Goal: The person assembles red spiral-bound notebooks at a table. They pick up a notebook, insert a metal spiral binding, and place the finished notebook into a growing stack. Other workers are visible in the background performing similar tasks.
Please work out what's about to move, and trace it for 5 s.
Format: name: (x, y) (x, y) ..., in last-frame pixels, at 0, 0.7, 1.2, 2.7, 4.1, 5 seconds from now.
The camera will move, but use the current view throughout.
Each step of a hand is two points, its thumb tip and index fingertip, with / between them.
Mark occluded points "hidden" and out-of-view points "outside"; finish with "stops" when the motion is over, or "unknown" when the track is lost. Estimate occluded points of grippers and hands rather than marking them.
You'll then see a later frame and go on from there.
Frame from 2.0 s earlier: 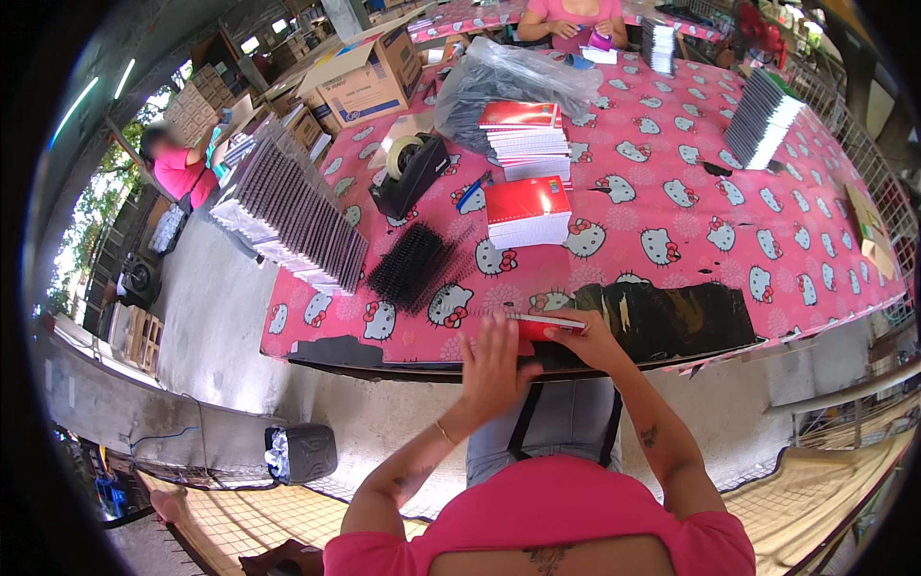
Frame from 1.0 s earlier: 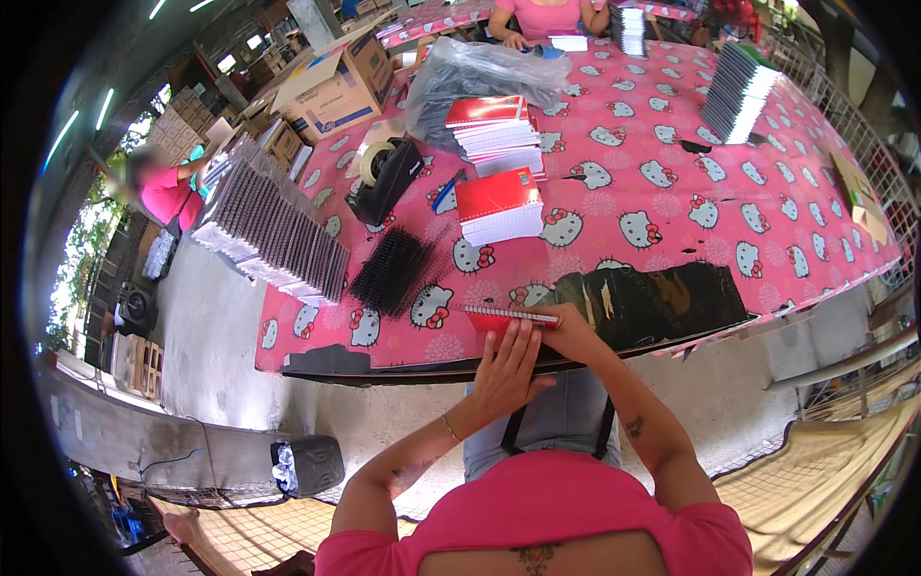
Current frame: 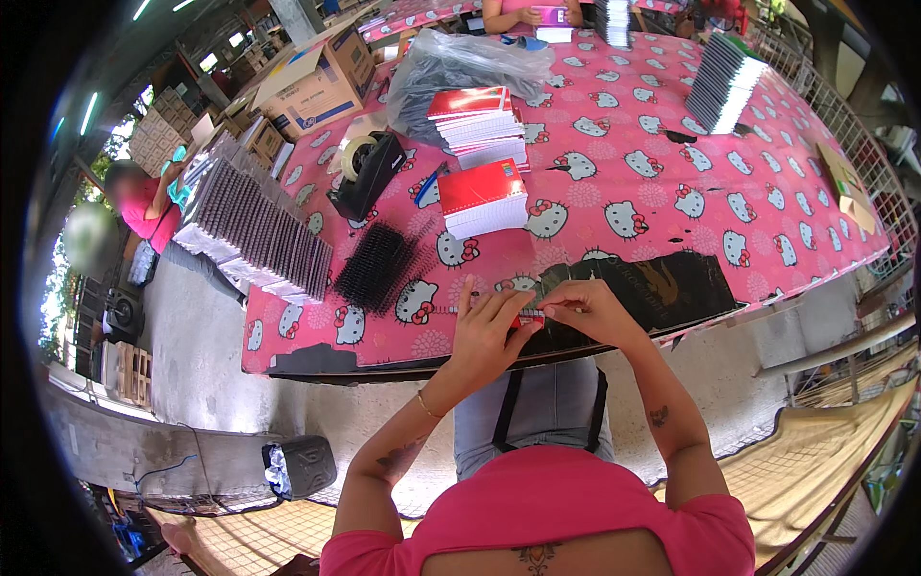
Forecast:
red notebook: (515, 317) (524, 325) (530, 315) (628, 228) stops
red notebook: (481, 187) (481, 187) (481, 187) (530, 298) (528, 319) (527, 320)
black spiral coil: hidden hidden hidden (416, 249) (449, 288) (455, 293)
left hand: (531, 318)/(530, 303) (530, 321)/(527, 307) (531, 317)/(534, 301) (422, 270)/(422, 253) (496, 311)/(495, 289) (527, 365)/(501, 315)
right hand: (553, 314)/(545, 306) (539, 312)/(541, 300) (536, 308)/(553, 303) (539, 305)/(531, 286) (542, 325)/(533, 307) (535, 319)/(526, 298)

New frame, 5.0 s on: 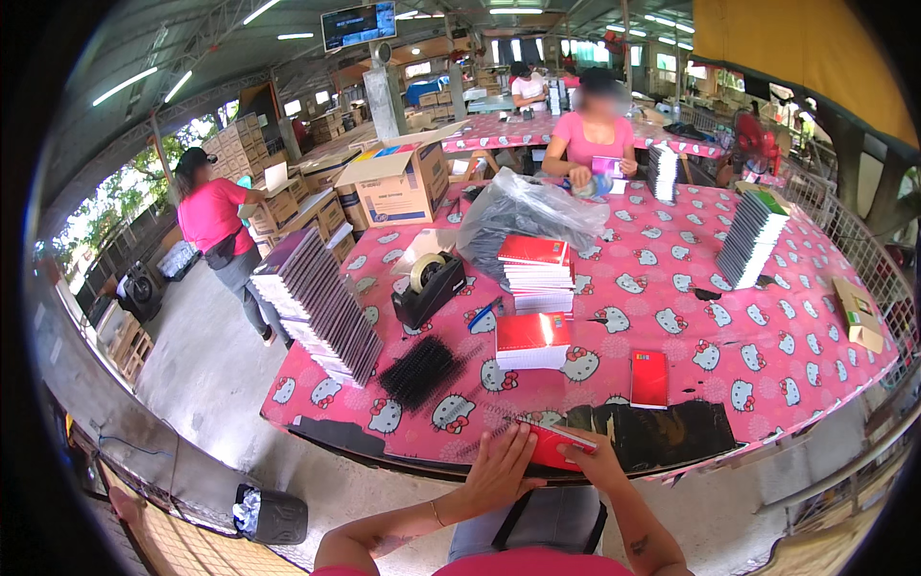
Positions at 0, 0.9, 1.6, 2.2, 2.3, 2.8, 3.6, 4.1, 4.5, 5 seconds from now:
red notebook: (553, 446) (551, 446) (531, 444) (562, 445) (562, 446) (563, 458) (650, 378) stops
red notebook: (534, 331) (534, 331) (534, 331) (534, 331) (534, 331) (534, 331) (576, 435) (568, 431) (559, 434) (558, 434)
black spiral coil: (497, 412) (533, 435) (527, 435) (548, 437) (548, 437) (549, 437) hidden hidden hidden hidden
black spiral coil: hidden hidden (496, 439) (496, 439) (496, 439) (496, 439) (496, 439) (500, 412) (511, 424) (500, 417)
left hand: (544, 483)/(532, 438) (561, 454)/(543, 405) (567, 491)/(562, 450) (566, 448)/(565, 437) (566, 449)/(565, 438) (571, 449)/(570, 435) (553, 432)/(566, 411) (505, 418)/(510, 399) (524, 436)/(524, 421) (512, 430)/(515, 417)
right hand: (560, 446)/(555, 428) (553, 453)/(548, 434) (546, 454)/(545, 441) (582, 448)/(578, 436) (584, 446)/(579, 437) (580, 441)/(589, 437) (580, 439)/(590, 411) (578, 435)/(579, 422) (567, 436)/(568, 425) (568, 441)/(565, 429)

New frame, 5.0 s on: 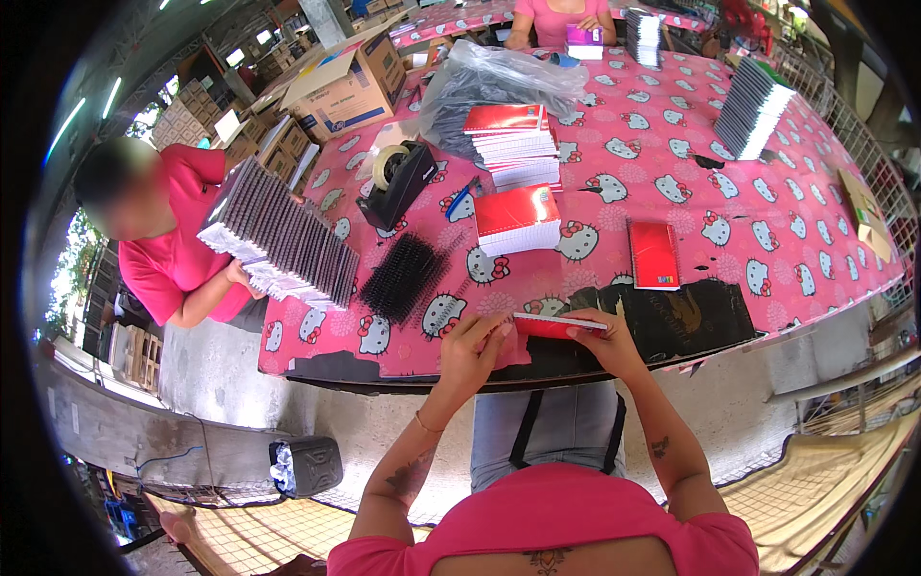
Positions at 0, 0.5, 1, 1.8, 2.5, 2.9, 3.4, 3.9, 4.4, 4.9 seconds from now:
red notebook: (558, 327) (558, 331) (556, 334) (558, 333) (555, 333) (555, 339) (556, 335) (548, 339) (573, 337) (587, 322)
black spiral coil: (486, 320) (487, 320) (492, 323) (500, 315) (502, 318) (520, 325) (525, 324) (532, 329) (538, 327) (582, 305)
left hand: (505, 329)/(505, 314) (505, 330)/(506, 312) (513, 332)/(511, 313) (523, 326)/(526, 315) (529, 335)/(529, 317) (554, 368)/(525, 319) (561, 380)/(548, 327) (573, 386)/(570, 335) (574, 343)/(577, 320) (456, 186)/(448, 184)
right hand: (570, 333)/(565, 319) (570, 335)/(563, 321) (569, 339)/(560, 324) (567, 338)/(559, 322) (567, 339)/(558, 324) (565, 339)/(556, 323) (562, 342)/(549, 320) (563, 346)/(550, 323) (564, 346)/(559, 322) (583, 349)/(574, 317)

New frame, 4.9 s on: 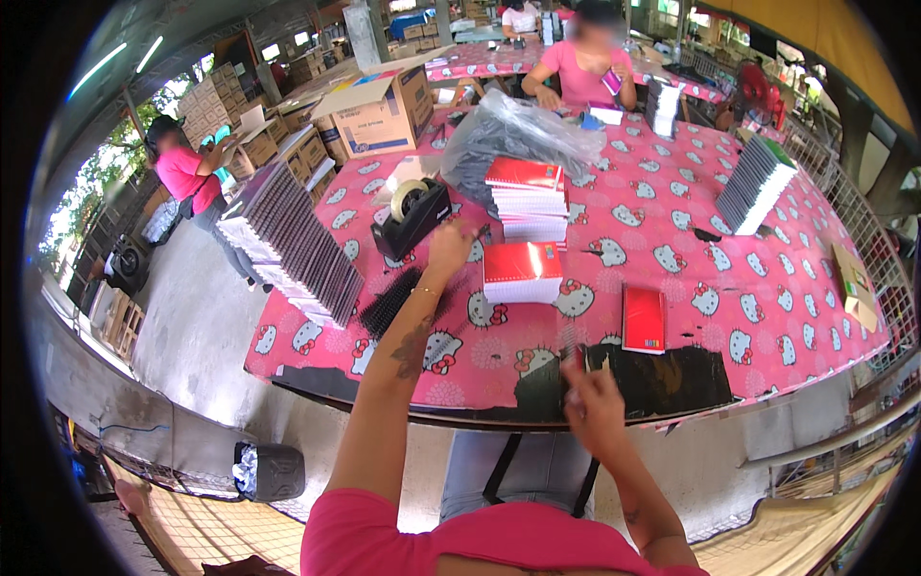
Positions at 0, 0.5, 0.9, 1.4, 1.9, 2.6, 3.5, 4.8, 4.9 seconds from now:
red notebook: (578, 374) (563, 398) (557, 366) (554, 379) (555, 373) (575, 375) (650, 321) stops
red notebook: (522, 262) (522, 262) (522, 262) (522, 262) (522, 262) (522, 262) (579, 381) (568, 387) (567, 390)
blue-handled pliers: (472, 241) (465, 239) (457, 277) (522, 390) (525, 389) (506, 377) hidden (491, 363) (491, 363)
black spiral coil: (578, 357) (549, 378) hidden hidden hidden (580, 362) hidden hidden hidden
left hand: (474, 231)/(466, 227) (461, 241)/(453, 228) (435, 264)/(462, 252) (506, 381)/(523, 379) (510, 381)/(527, 382) (502, 391)/(511, 373) (537, 356)/(542, 344) (513, 371)/(516, 357) (521, 375)/(523, 359)
right hand: (571, 399)/(567, 369) (548, 403)/(536, 388) (551, 363)/(553, 350) (551, 369)/(552, 357) (548, 371)/(555, 357) (580, 367)/(590, 347) (590, 381)/(605, 356) (577, 392)/(574, 378) (577, 394)/(575, 380)

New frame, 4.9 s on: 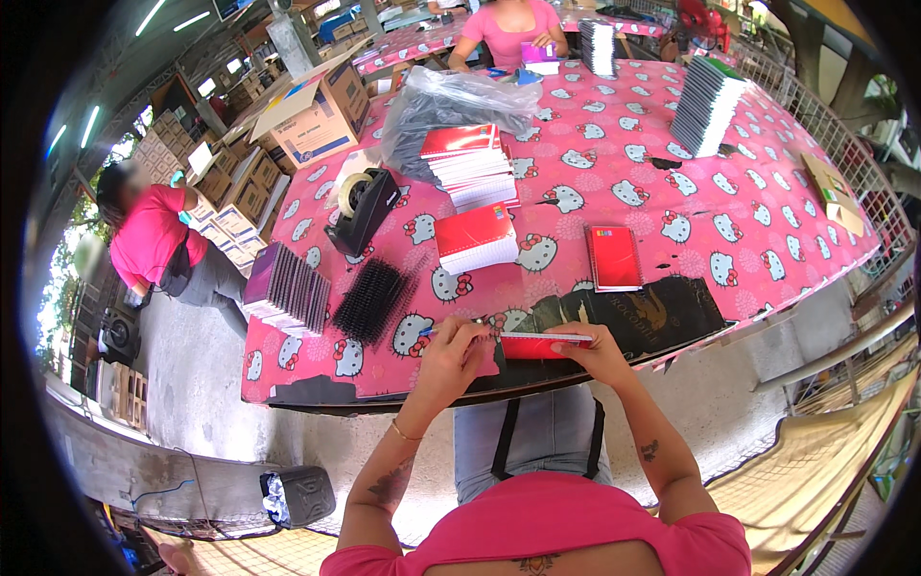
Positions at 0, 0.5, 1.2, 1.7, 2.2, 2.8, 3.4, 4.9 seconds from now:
red notebook: (544, 346) (547, 350) (549, 347) (558, 346) (559, 349) (560, 346) (560, 334) (618, 255)
black spiral coil: (481, 330) (490, 334) (504, 329) (532, 335) (542, 340) (547, 335) (565, 309) hidden
left hand: (490, 341)/(487, 325) (535, 382)/(507, 339) (537, 362)/(520, 323) (548, 348)/(523, 298) (571, 362)/(553, 315) (582, 374)/(566, 321) (572, 362)/(558, 324) (480, 302)/(480, 280)
right hand: (555, 348)/(549, 335) (554, 352)/(548, 337) (555, 350)/(549, 335) (565, 349)/(558, 334) (567, 358)/(556, 335) (566, 356)/(554, 331) (553, 370)/(567, 317) (629, 246)/(620, 236)

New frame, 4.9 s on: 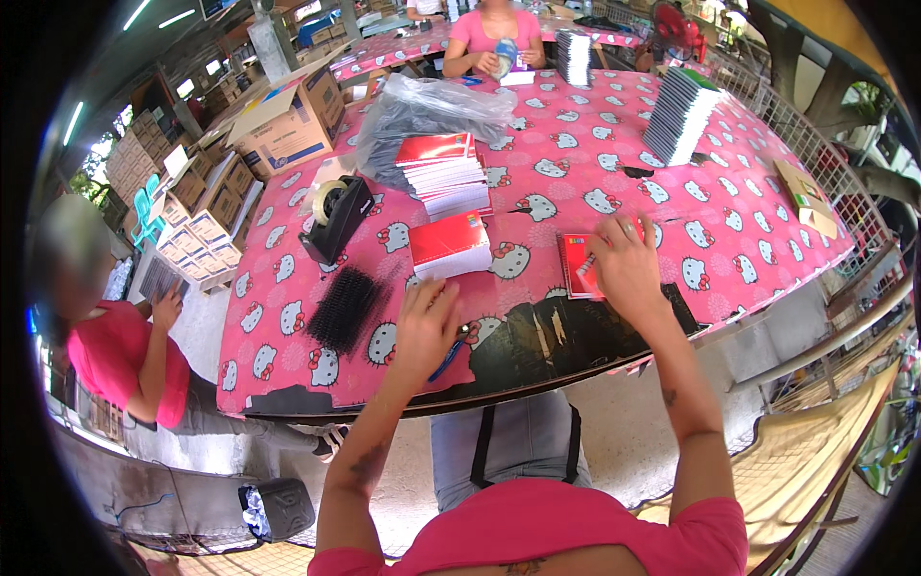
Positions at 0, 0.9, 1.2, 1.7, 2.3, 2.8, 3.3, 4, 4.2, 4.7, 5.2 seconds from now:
red notebook: (446, 236) (530, 336) (528, 334) (529, 334) (527, 343) (528, 347) (528, 349) (525, 353) (528, 355) (528, 349) (521, 357)
black spiral coil: hidden (377, 298) (417, 316) (457, 326) (464, 320) (464, 321) (471, 329) (473, 327) (471, 330) (481, 323) (506, 339)
left hand: (457, 309)/(456, 288) (385, 310)/(380, 305) (425, 324)/(418, 308) (473, 338)/(470, 322) (496, 340)/(489, 310) (498, 342)/(489, 305) (499, 343)/(501, 325) (517, 354)/(484, 301) (521, 378)/(497, 325) (541, 386)/(517, 332) (549, 389)/(531, 342)
right hand: (604, 254)/(596, 244) (539, 335)/(545, 313) (535, 339)/(530, 326) (537, 338)/(529, 324) (537, 347)/(530, 330) (538, 348)/(531, 330) (543, 351)/(534, 333) (532, 355)/(523, 336) stops

